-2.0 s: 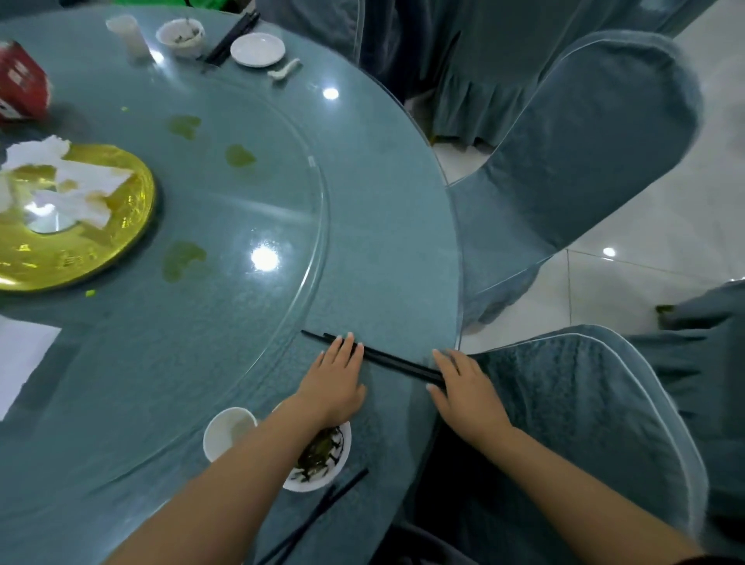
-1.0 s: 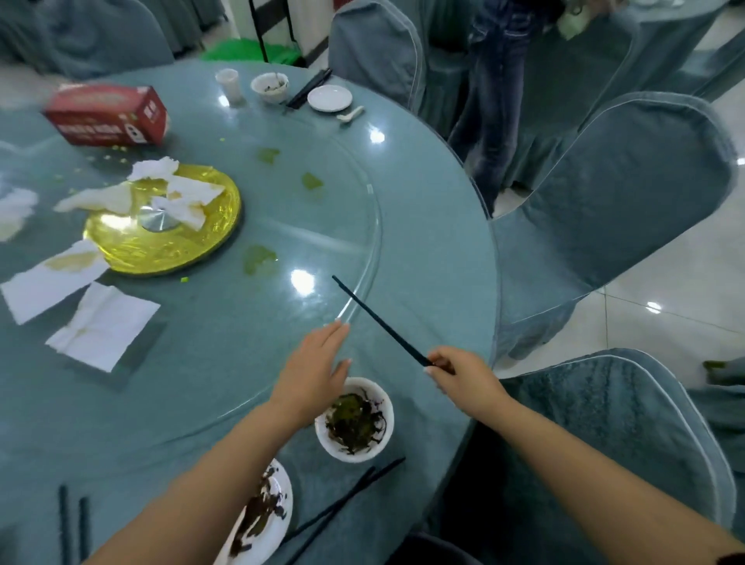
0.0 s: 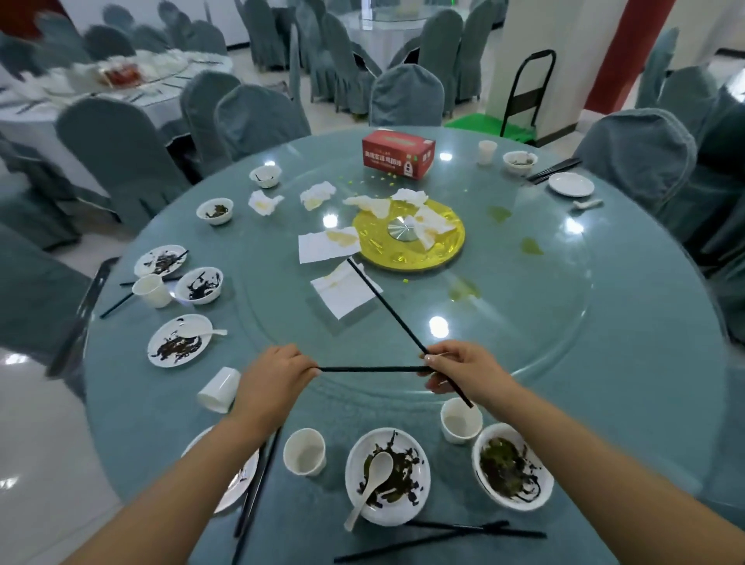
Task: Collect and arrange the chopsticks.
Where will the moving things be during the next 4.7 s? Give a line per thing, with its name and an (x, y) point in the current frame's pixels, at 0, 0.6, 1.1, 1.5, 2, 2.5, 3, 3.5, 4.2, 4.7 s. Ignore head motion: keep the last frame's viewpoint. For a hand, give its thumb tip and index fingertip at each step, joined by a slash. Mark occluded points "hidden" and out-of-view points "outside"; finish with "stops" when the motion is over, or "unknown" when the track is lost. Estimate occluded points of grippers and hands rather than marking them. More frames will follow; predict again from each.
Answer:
pair of black chopsticks: (393, 351) (416, 345) (368, 382) (306, 409) (263, 438) (226, 480) (235, 498) (244, 469) (273, 454) (267, 459)
left hand: (316, 376)/(311, 378) (342, 384)/(337, 389) (325, 413)/(318, 409) (250, 410)/(254, 404) (253, 429)/(263, 439) (229, 467)/(224, 480) (225, 502)/(226, 508) (236, 470)/(232, 477) (278, 448)/(270, 444) (278, 486)/(252, 473)
right hand: (425, 359)/(420, 359) (454, 332)/(443, 338) (401, 383)/(398, 384) (342, 422)/(337, 431) (268, 459)/(269, 462) (274, 468)/(278, 436) (297, 459)/(300, 422) (289, 459)/(305, 411) (301, 450)/(317, 405) (300, 453)/(316, 407)

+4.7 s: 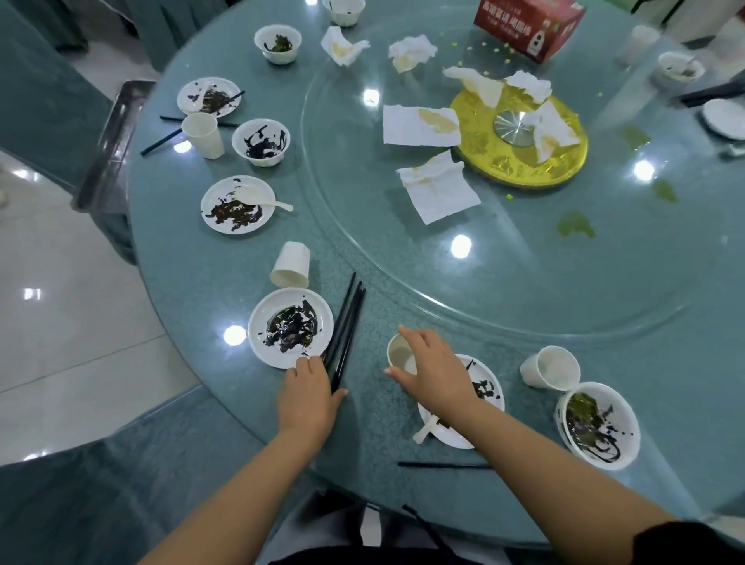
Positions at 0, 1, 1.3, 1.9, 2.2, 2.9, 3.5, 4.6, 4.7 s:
pair of black chopsticks: (334, 355) (352, 372) stops
pair of black chopsticks: (471, 466) (471, 466) (471, 466) (486, 496) (485, 491) (472, 487) (515, 369) (433, 277) (432, 277)
left hand: (346, 385)/(319, 366) (390, 436)/(384, 421) (421, 474)/(422, 458) (444, 525)/(462, 502) (446, 525)/(460, 515) (433, 499)/(435, 491) (449, 433)/(452, 408) (446, 259)/(457, 279) (440, 256)/(453, 272)
right hand: (383, 364)/(400, 319) (483, 427)/(490, 398) (527, 488)/(549, 446) (537, 529)/(539, 477) (551, 546)/(535, 490) outside/(583, 557) (644, 478)/(632, 459) (459, 351)/(459, 339) (451, 350)/(450, 337)

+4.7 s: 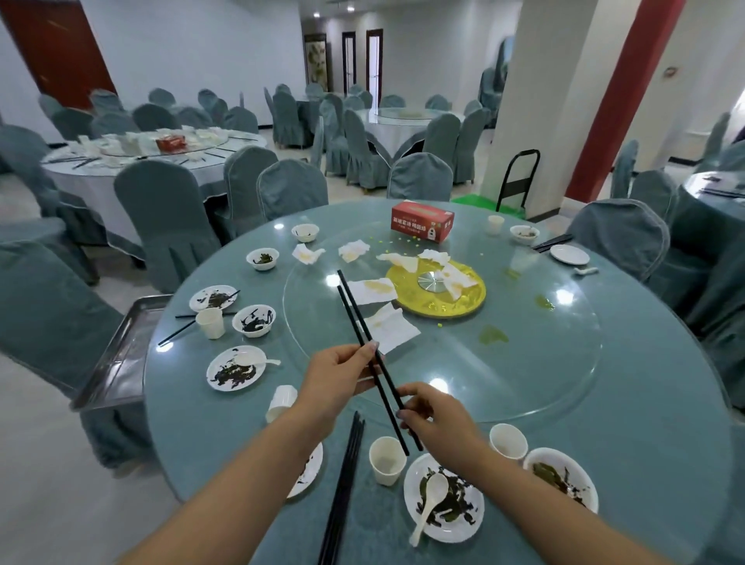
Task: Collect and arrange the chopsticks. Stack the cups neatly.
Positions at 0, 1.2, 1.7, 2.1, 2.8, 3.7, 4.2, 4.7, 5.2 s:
pair of black chopsticks: (377, 365) (326, 489) (341, 483) (339, 486) (335, 484) hidden hidden hidden hidden
white paper cup: (281, 403) (281, 403) (281, 403) (281, 403) (285, 397) (357, 408) (399, 418) (420, 435) (462, 412)
white paper cup: (388, 460) (388, 460) (388, 460) (388, 460) (388, 460) (388, 460) (388, 460) (392, 448) (440, 421)
left hand: (374, 345)/(383, 353) (331, 492)/(319, 497) (346, 485)/(340, 479) (344, 496)/(337, 489) (301, 401)/(294, 382) (352, 391)/(351, 388) (372, 458)/(363, 429) (411, 472)/(398, 436) (458, 443)/(450, 398)
right hand: (400, 411)/(393, 395) (394, 486)/(393, 469) (401, 481)/(399, 462) (388, 462)/(389, 437) (364, 465)/(382, 428) (347, 429)/(368, 384) (390, 435)/(406, 395) (411, 450)/(416, 405) (458, 426)/(455, 388)

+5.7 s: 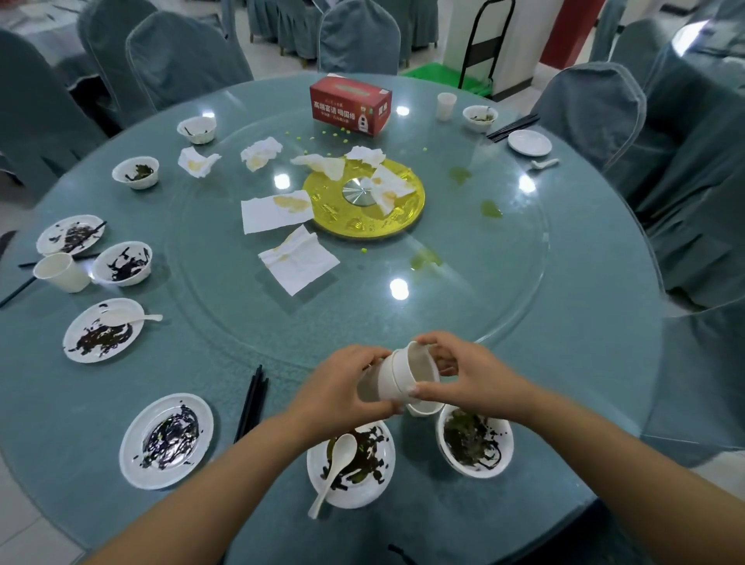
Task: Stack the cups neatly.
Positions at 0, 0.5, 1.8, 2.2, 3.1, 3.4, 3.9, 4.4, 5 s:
white paper cup: (414, 372) (459, 363) (456, 373) (471, 405) (513, 420) (478, 394) (435, 402) (465, 403) (492, 397)
white paper cup: (385, 380) (417, 377) (425, 375) (447, 401) (495, 417) (458, 391) (416, 401) (446, 403) (475, 395)
white paper cup: (425, 408) (425, 408) (425, 408) (424, 401) (422, 385) (422, 390) (390, 401) (416, 405) (454, 394)
left hand: (405, 407)/(395, 354) (444, 402)/(430, 351) (442, 408)/(439, 373) (464, 436)/(476, 394) (433, 411)/(416, 360) (426, 420)/(440, 366) (411, 441)/(418, 374) (433, 449)/(440, 380) (480, 435)/(477, 364)
right hand: (408, 395)/(407, 342) (464, 391)/(443, 333) (480, 410)/(454, 337) (484, 450)/(473, 364) (509, 444)/(525, 383) (476, 422)/(492, 354) (435, 434)/(425, 356) (461, 423)/(465, 357) (487, 424)/(490, 360)

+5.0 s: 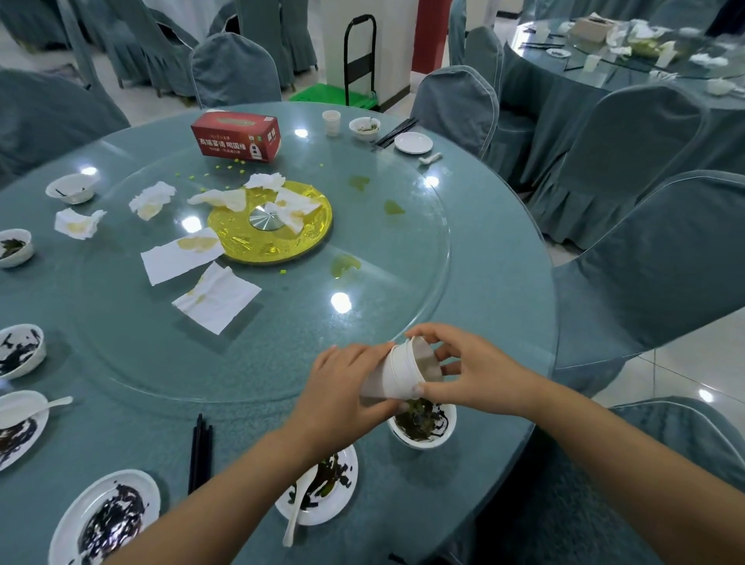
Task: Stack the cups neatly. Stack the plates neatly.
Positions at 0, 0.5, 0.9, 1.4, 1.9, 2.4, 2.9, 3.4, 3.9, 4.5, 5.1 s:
white paper cup: (412, 368) (403, 357) (375, 367) (352, 395) (353, 402) stops
white paper cup: (399, 372) (392, 360) (367, 372) (350, 399) hidden hidden hidden hidden hidden hidden hidden
white paper cup: (382, 376) (378, 368) (362, 378) (351, 404) stops
small dirty white plate: (105, 522) (105, 522) (105, 522) (105, 522) (105, 522) (105, 522) (103, 530) (180, 492) (318, 483) (360, 480) (330, 469)
white soup spoon: (300, 495) (300, 495) (300, 495) (300, 495) (300, 495) (300, 495) (300, 495) (300, 495) (302, 489) (304, 483) (271, 478)
left hand: (410, 404)/(396, 344) (413, 385)/(394, 332) (355, 409)/(330, 359) (310, 453)/(276, 415) (262, 460)/(228, 426) (106, 545)/(74, 519) outside/(65, 549) (129, 533)/(117, 495) (261, 488)/(266, 480) (303, 514)/(290, 546) (273, 505)/(271, 533)
right hand: (412, 392)/(403, 337) (401, 380)/(389, 324) (370, 388)/(358, 338) (349, 419)/(329, 375) (307, 405)/(301, 363) (145, 479)/(165, 436) (102, 541)/(123, 494) (198, 483)/(206, 441) (352, 475)/(338, 445) (391, 467)/(376, 443) (352, 473)/(339, 445)

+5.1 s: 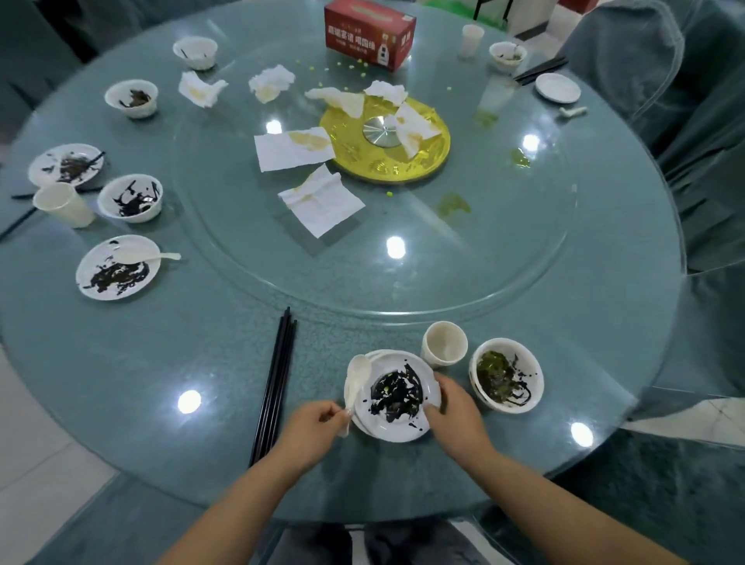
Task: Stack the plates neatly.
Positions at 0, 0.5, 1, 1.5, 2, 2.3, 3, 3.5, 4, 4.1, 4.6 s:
white soup spoon: (354, 386) (363, 392) (371, 403) (370, 404) (365, 408) stops
small dirty white plate: (119, 267) (119, 267) (119, 267) (119, 267) (119, 267) (119, 267) (119, 267) (121, 269) (175, 295) (198, 305) (321, 372)
white soup spoon: (140, 255) (140, 255) (140, 255) (140, 255) (140, 255) (140, 255) (140, 255) (139, 257) (196, 282) (218, 293) (344, 362)
left hand: (351, 409)/(348, 432) (363, 415)/(356, 436) (369, 423)/(361, 443) (366, 425)/(354, 445) (316, 405)/(297, 387) (240, 386)/(224, 362) (99, 296)/(88, 287) (101, 289)/(95, 283) (135, 323)/(137, 290) (156, 333)/(151, 298) (280, 392)/(279, 351)
right hand: (427, 408)/(418, 378) (403, 424)/(424, 374) (435, 415)/(444, 375) (433, 420)/(431, 381) (388, 378)/(382, 343) (329, 338)/(326, 306) (183, 264)/(193, 246) (138, 265)/(151, 253) (216, 293)/(208, 272) (237, 306)/(229, 282) (360, 371)/(362, 335)

